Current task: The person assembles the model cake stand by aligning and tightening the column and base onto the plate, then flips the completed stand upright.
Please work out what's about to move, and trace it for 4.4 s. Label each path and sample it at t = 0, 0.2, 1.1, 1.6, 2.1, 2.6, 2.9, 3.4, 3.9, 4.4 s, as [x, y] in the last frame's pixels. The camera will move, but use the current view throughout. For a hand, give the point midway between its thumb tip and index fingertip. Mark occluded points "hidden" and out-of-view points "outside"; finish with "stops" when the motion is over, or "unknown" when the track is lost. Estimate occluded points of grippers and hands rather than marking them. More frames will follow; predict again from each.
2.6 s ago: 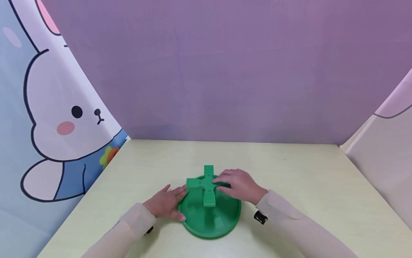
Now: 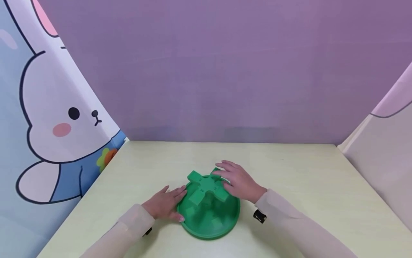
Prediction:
left hand: [183, 206] [183, 206] [182, 205] [182, 204] [183, 204] [182, 205] [182, 204] [182, 205] [184, 202] [181, 181]
right hand: [216, 178] [213, 181] [211, 189] [214, 179] [213, 185] [211, 188] [214, 188] [215, 189] [216, 187] [237, 181]

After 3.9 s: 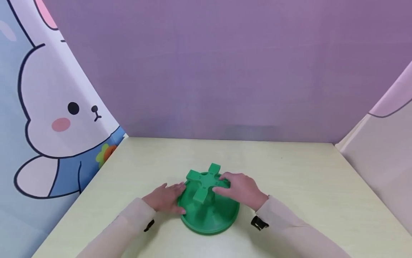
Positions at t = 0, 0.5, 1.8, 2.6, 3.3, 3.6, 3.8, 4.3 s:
green cross-shaped stand base: [208, 181] [208, 181] [208, 181] [211, 175] [216, 166] [217, 160] [219, 157] [213, 151]
round green cake stand plate: [209, 205] [209, 205] [209, 204] [211, 203] [214, 194] [215, 188] [217, 185] [215, 180]
left hand: [184, 199] [181, 178] [183, 197] [183, 192] [184, 182] [186, 176] [187, 174] [183, 172]
right hand: [216, 185] [237, 179] [233, 200] [236, 199] [242, 186] [244, 180] stops

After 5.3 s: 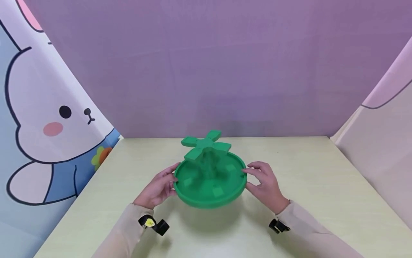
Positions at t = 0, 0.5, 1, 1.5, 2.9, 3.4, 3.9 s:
green cross-shaped stand base: [205, 144] [208, 143] [213, 139] [215, 132] hidden hidden hidden
round green cake stand plate: [210, 178] [210, 181] [213, 176] [217, 164] [216, 166] [215, 160] [216, 157]
left hand: [178, 173] [178, 173] [181, 170] [182, 165] [183, 160] [184, 152] [185, 150]
right hand: [241, 177] [240, 183] [242, 176] [247, 169] [245, 159] [244, 154] [243, 150]

